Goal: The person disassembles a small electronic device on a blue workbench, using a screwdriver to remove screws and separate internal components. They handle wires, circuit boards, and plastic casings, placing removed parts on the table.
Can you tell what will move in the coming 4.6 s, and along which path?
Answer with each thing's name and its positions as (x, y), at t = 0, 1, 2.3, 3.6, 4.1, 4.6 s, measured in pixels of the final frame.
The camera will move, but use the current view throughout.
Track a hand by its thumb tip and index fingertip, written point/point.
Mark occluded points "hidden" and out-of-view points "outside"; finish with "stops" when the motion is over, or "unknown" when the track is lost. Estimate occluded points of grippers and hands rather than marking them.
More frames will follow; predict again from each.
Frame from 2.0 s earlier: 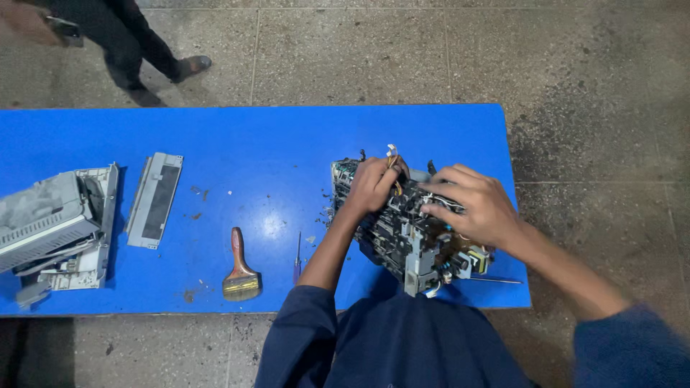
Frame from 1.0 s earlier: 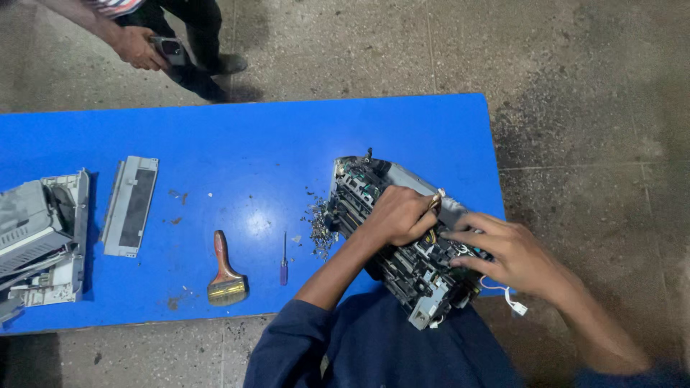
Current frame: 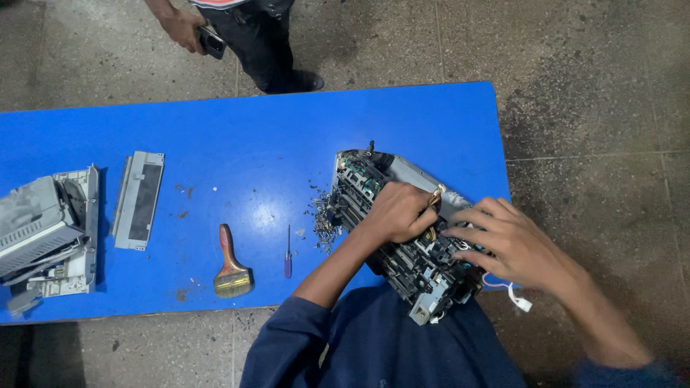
left hand: (432, 212)/(427, 209) (431, 214)/(421, 211) (434, 216)/(426, 212) (440, 221)/(443, 209) (429, 207)/(420, 205) (417, 220)/(415, 214)
right hand: (457, 261)/(448, 236) (450, 262)/(456, 250) (428, 267)/(447, 243) (462, 253)/(450, 244) (458, 279)/(463, 225) (440, 271)/(460, 232)

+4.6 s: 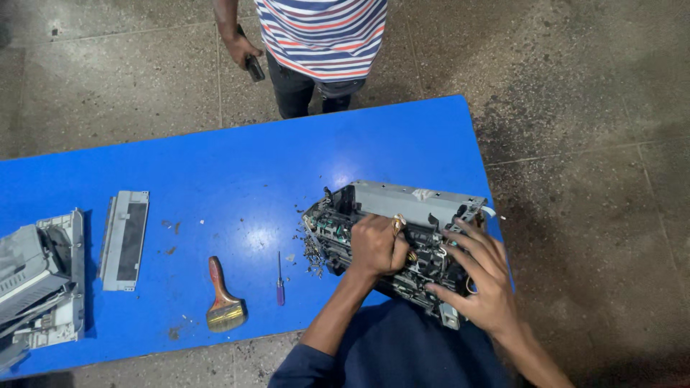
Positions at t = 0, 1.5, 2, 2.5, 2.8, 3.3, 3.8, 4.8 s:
left hand: (401, 238)/(398, 232) (423, 251)/(421, 239) (425, 254)/(426, 236) (428, 251)/(427, 235) (429, 249)/(426, 232) (428, 248)/(426, 229) (425, 246)/(421, 233) (423, 301)/(419, 292)
right hand: (429, 289)/(443, 248) (440, 299)/(464, 275) (447, 303)/(462, 269) (442, 300)/(473, 278) (449, 301)/(460, 258) (443, 296)/(465, 268) (440, 296)/(452, 264) (439, 296)/(451, 264)

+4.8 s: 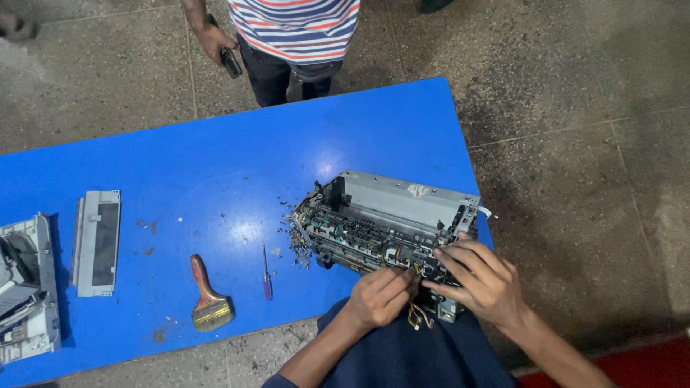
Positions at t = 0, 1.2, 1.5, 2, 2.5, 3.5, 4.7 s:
left hand: (414, 290)/(410, 283) (391, 259)/(396, 250) (388, 289)/(391, 279) (385, 262)/(385, 247) (395, 293)/(394, 283) (387, 275)/(388, 276) (397, 272)/(386, 273)

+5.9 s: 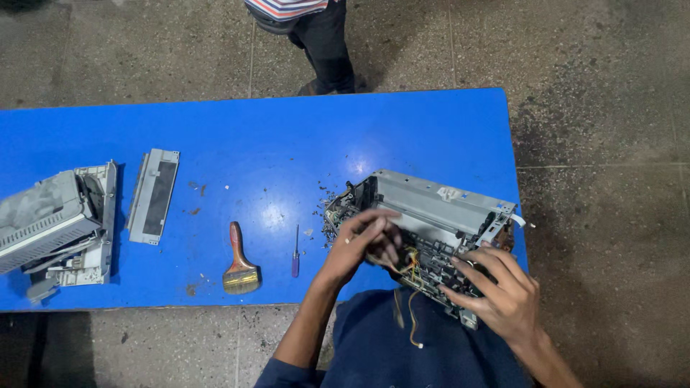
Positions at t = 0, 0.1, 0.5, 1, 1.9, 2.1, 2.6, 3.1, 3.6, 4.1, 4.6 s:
printer chassis with wiring: (423, 242) (422, 242) (422, 240) (422, 242) (420, 241) (422, 244) (423, 238) (438, 223) (441, 216) (437, 200) (425, 198)
purple-handled screwdriver: (296, 253) (296, 253) (296, 253) (296, 253) (296, 253) (296, 253) (296, 253) (296, 253) (296, 253) (296, 253) (318, 269)
left hand: (386, 223)/(402, 217) (397, 302)/(417, 267) (402, 267)/(414, 242) (386, 288)/(381, 286) (329, 307)/(317, 294) (325, 255)/(325, 244) (441, 276)/(440, 219) (480, 248)/(455, 207) (490, 239)/(458, 200) (480, 210)/(450, 174) (450, 195)/(428, 159)
right hand: (448, 289)/(457, 262) (447, 288)/(458, 263) (449, 287)/(458, 261) (452, 288)/(462, 264) (449, 289)/(459, 266) (447, 290)/(458, 265) (447, 271)/(463, 237) (497, 243)/(499, 210) (500, 231)/(506, 199) (553, 234)/(570, 230) (397, 302)/(397, 296)

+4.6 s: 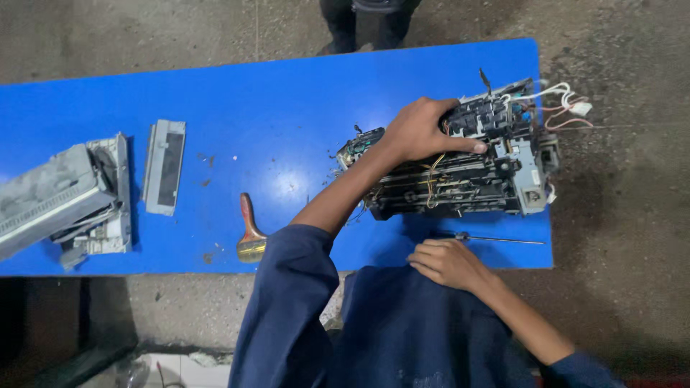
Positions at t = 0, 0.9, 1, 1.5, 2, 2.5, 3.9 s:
printer chassis with wiring: (451, 157) (450, 160) (451, 160) (459, 165) (475, 160) (487, 153) (484, 154)
purple-handled screwdriver: (332, 228) (371, 261) (375, 265) (601, 228) (581, 215) (581, 180) (570, 190)
left hand: (480, 154)/(457, 113) (491, 176)/(457, 140) (489, 177)/(457, 141) (520, 209)/(482, 168) (530, 195)/(495, 153) (545, 177)/(501, 141) (541, 182)/(505, 147)
right hand: (413, 266)/(413, 260) (344, 257)/(336, 249) (391, 272)/(381, 258) (556, 225)/(604, 225) (539, 223)/(550, 235) (540, 212)/(550, 199) (542, 210)/(554, 191)

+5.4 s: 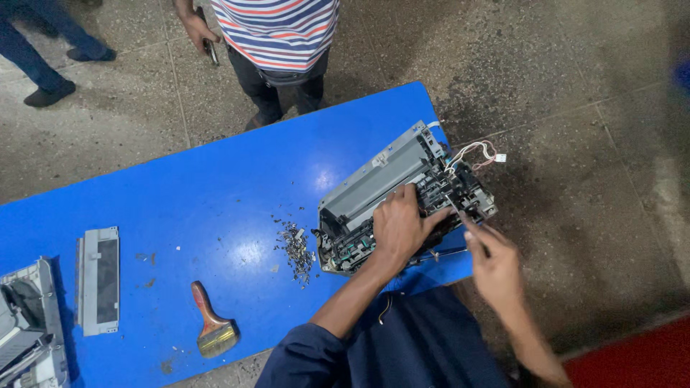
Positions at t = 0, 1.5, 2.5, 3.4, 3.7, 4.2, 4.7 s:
printer chassis with wiring: (403, 205) (403, 201) (397, 209) (384, 212) (389, 219) (380, 231) (360, 258)
purple-handled screwdriver: (464, 219) (458, 212) (505, 243) (448, 231) (447, 247) (435, 277) hidden
left hand: (451, 209)/(412, 195) (446, 196)/(411, 191) (448, 215)/(408, 198) (427, 234)/(397, 213) (429, 241)/(400, 218) (403, 273)/(373, 242) (354, 313)/(328, 270)
right hand: (471, 234)/(469, 210) (463, 226)/(458, 208) (470, 223)/(492, 231) (431, 220)/(444, 201) (434, 229)/(447, 209) (413, 274)/(425, 241) (367, 308)/(370, 289)

